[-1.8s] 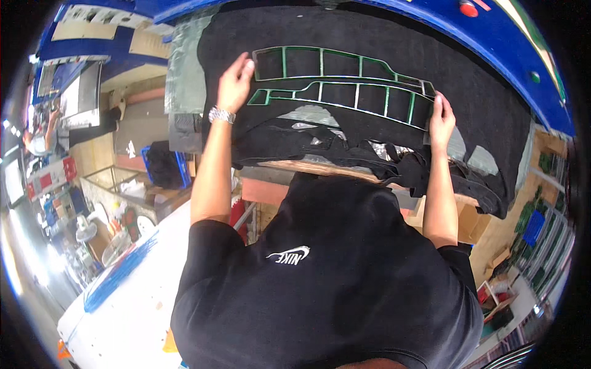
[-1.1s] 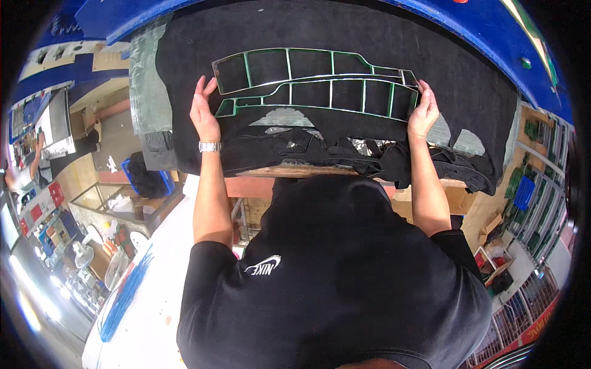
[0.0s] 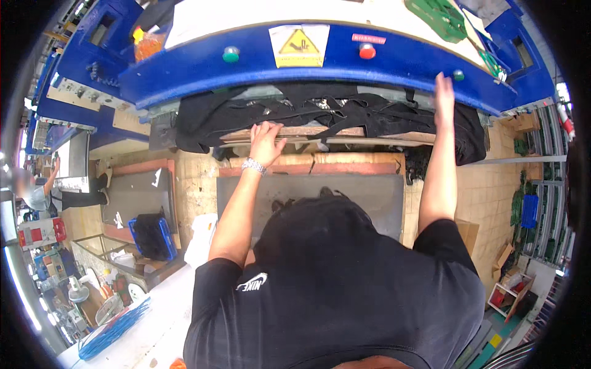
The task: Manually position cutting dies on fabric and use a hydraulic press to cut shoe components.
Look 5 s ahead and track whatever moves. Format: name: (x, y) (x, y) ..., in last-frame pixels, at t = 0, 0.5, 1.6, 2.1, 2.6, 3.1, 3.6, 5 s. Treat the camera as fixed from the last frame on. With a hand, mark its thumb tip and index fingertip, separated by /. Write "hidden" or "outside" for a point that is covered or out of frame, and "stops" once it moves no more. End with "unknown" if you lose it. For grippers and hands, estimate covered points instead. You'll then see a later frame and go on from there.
green ladder-shaped cutting die with white lettering: (283, 127) (283, 127) (283, 127) (283, 127) (283, 127) (283, 127) (283, 127) (262, 96)
green ladder-shaped cutting die: hidden hidden (293, 147) (278, 157) (278, 155) (284, 161) (301, 158) (301, 158)
large black fabric sheet: (323, 111) (332, 108) (297, 153) stops
sliding press tray with grey-green cutting board: (319, 115) (325, 114) (288, 160) stops
long tapered black fabric piece: hidden hidden hidden (256, 170) (261, 185) (213, 233) (229, 224) hidden
left hand: (286, 139)/(283, 125) (284, 135)/(281, 119) (229, 171)/(217, 159) (258, 171)/(240, 164) (262, 185)/(268, 183) (212, 235)/(213, 217) (228, 224)/(231, 207) (246, 134)/(236, 126)
right hand: (440, 76)/(445, 77) (375, 139)/(383, 123) (315, 164)/(316, 152) (317, 168)/(321, 165) (316, 169)/(320, 166) (285, 183)/(281, 159) (224, 214)/(211, 204) (300, 113)/(288, 83)

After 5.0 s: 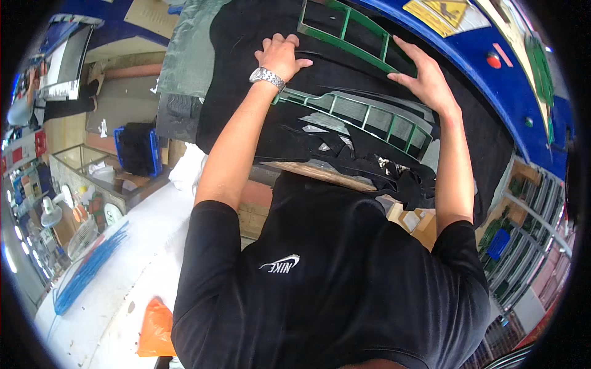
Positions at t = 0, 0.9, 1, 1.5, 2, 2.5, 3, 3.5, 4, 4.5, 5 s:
green ladder-shaped cutting die with white lettering: (360, 34) (429, 83) stops
large black fabric sheet: (351, 101) (351, 101) (351, 101) (351, 101) (351, 101) (351, 101) (351, 101) (351, 101) (351, 101) (351, 101) (402, 132)
sliding press tray with grey-green cutting board: (344, 106) (344, 106) (344, 106) (344, 106) (344, 106) (344, 106) (344, 106) (344, 106) (344, 106) (344, 106) (401, 135)
long tapered black fabric piece: hidden hidden hidden (233, 103) (286, 118) (372, 259) (345, 289) (348, 289) hidden hidden hidden
long tapered black fabric piece: (346, 74) (255, 97) (252, 102) (225, 104) (288, 114) (373, 257) (346, 287) (348, 286) (348, 286) hidden hidden
left hand: (307, 61)/(295, 48) (182, 125)/(179, 118) (179, 137)/(177, 131) (204, 163)/(203, 161) (269, 126)/(274, 113) (353, 222)/(361, 217) (359, 269)/(358, 265) (361, 270)/(361, 263) (381, 235)/(385, 228) (331, 182)/(331, 168) (333, 184)/(334, 170)
right hand: (394, 73)/(396, 37) (350, 80)/(358, 85) (344, 71)/(352, 76) (246, 41)/(249, 34) (329, 110)/(340, 96) (385, 301)/(388, 304) (328, 317)/(327, 316) (326, 312)/(331, 315) (364, 250)/(370, 247) (415, 202)/(425, 196) (420, 213)/(426, 205)

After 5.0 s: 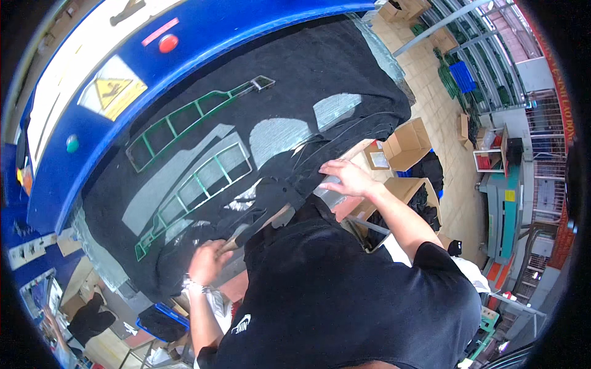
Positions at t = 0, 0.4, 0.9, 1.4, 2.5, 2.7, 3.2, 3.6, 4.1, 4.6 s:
green ladder-shaped cutting die with white lettering: (189, 118) (209, 112) (287, 72) (303, 88) (298, 92) (314, 78) (354, 91) (332, 31) (297, 96) (303, 99)
large black fabric sheet: (249, 148) (268, 142) stops
sliding press tray with grey-green cutting board: (249, 152) (269, 149) stops
left hand: (229, 252)/(223, 241) (179, 154)/(170, 119) (262, 100)/(251, 74) (294, 104)/(280, 77) (243, 131)/(224, 99) (259, 109)/(254, 68) (290, 146)/(277, 116) (253, 138)/(239, 127) (246, 141)/(229, 135) (237, 139)/(217, 133)
right hand: (323, 185)/(325, 169) (380, 86)/(383, 82) (379, 74)/(381, 70) (363, 87)/(363, 73) (363, 92)/(364, 78) (371, 94)/(349, 105) (404, 60)/(384, 54) (350, 61)/(337, 25) (305, 106)/(284, 91) (356, 85)/(355, 64)

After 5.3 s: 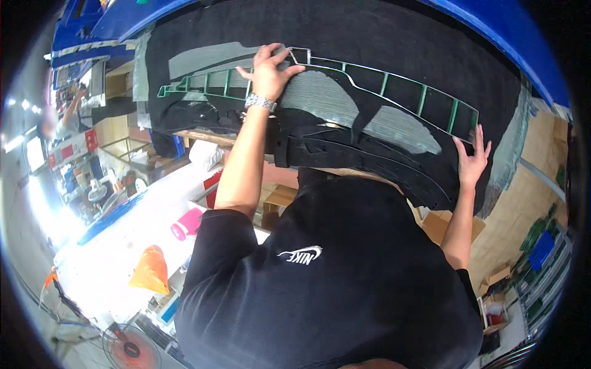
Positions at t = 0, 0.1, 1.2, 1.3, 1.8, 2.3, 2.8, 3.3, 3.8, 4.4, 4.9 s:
green ladder-shaped cutting die: (211, 85) (211, 85) (228, 84) (226, 77) (351, 36) (363, 41) (400, 43) (415, 51) (402, 45) (437, 49) (436, 42)
large black fabric sheet: (332, 92) (332, 92) (332, 92) (332, 92) (332, 92) (332, 92) (332, 92) (332, 92) (332, 92) (332, 92) (343, 74)
sliding press tray with grey-green cutting board: (328, 100) (328, 100) (328, 100) (328, 100) (328, 100) (328, 100) (328, 100) (328, 100) (328, 100) (328, 100) (341, 76)
left hand: (303, 70)/(288, 53) (303, 70)/(289, 53) (234, 102)/(238, 60) (229, 94)/(231, 52) (394, 66)/(424, 22) (432, 85)/(448, 53) (280, 36)/(271, 33) (281, 34)/(278, 34) (294, 35)/(292, 33) (279, 37)/(277, 36) (311, 99)/(305, 97)
right hand: (457, 139)/(476, 126) (457, 139)/(475, 125) (492, 161)/(493, 162) (492, 159)/(495, 159) (441, 110)/(472, 65) (444, 95)/(457, 59) (443, 89)/(453, 56) (471, 88)/(476, 82) (479, 89)/(483, 82) (475, 90)/(479, 84) (491, 86)/(496, 78)

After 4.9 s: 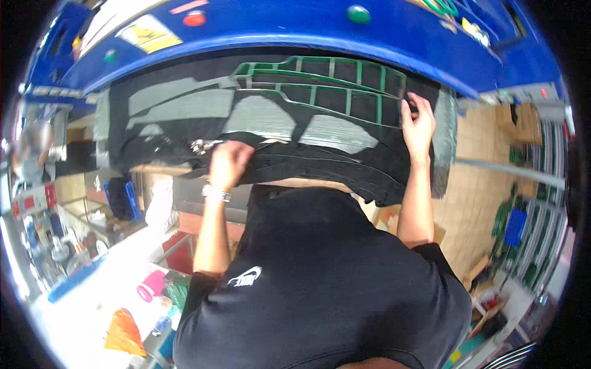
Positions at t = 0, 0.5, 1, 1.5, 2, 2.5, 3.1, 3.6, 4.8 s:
green ladder-shaped cutting die with white lettering: (323, 100) (323, 100) (323, 100) (323, 100) (323, 100) (318, 127) (286, 135) (284, 123) (296, 136)
large black fabric sheet: (277, 125) (268, 83) (272, 81) (264, 74) (254, 131) stops
sliding press tray with grey-green cutting board: (275, 127) (268, 85) (272, 86) (264, 79) (254, 136) stops
long tapered black fabric piece: hidden hidden hidden hidden hidden (307, 142) (225, 178) (163, 193) (173, 164)
left hand: (249, 151)/(244, 150) (274, 140)/(266, 128) (273, 125)/(266, 112) (270, 118)/(266, 106) (266, 135)/(267, 128) (288, 135)/(290, 129) (207, 180)/(212, 175) (156, 201)/(166, 197) (174, 215)/(178, 205)
right hand: (403, 101)/(408, 93) (355, 28)/(354, 35) (329, 134)/(337, 123) (332, 125)/(338, 116) (323, 137)/(330, 128) (316, 134)/(319, 132) (319, 142)/(325, 141) (338, 135)/(343, 134) (171, 73)/(179, 74)

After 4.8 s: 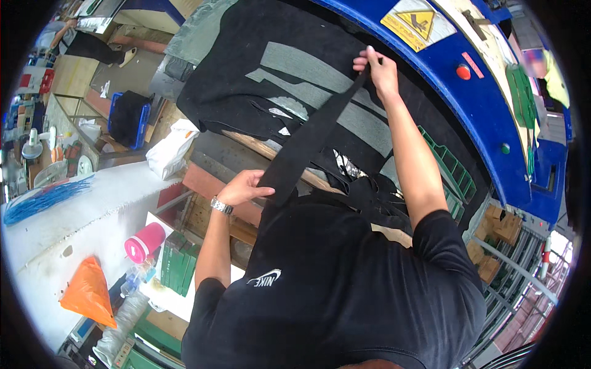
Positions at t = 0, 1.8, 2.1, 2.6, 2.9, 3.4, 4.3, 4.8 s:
green ladder-shaped cutting die: (445, 164) (465, 151) (458, 142) (458, 142) (458, 142) (458, 142) (458, 142) hidden
long tapered black fabric piece: (312, 137) (311, 120) (311, 120) (311, 120) (311, 120) (311, 120) (314, 130) (309, 94)
long tapered black fabric piece: hidden (430, 156) (429, 156) (438, 158) (462, 163) (455, 154) (319, 130) (312, 88)
left hand: (273, 192)/(277, 181) (389, 124)/(389, 113) (377, 115)/(389, 110) (372, 117)/(387, 113) (448, 174)/(453, 147) (423, 188)/(420, 177) (265, 173)/(257, 172) (310, 125)/(305, 87)
right hand: (367, 50)/(363, 54) (446, 146)/(449, 139) (404, 129)/(409, 124) (424, 141)/(429, 139) (487, 164)/(493, 165) (513, 107)/(512, 101) (365, 74)/(374, 71) (333, 55)/(330, 46)

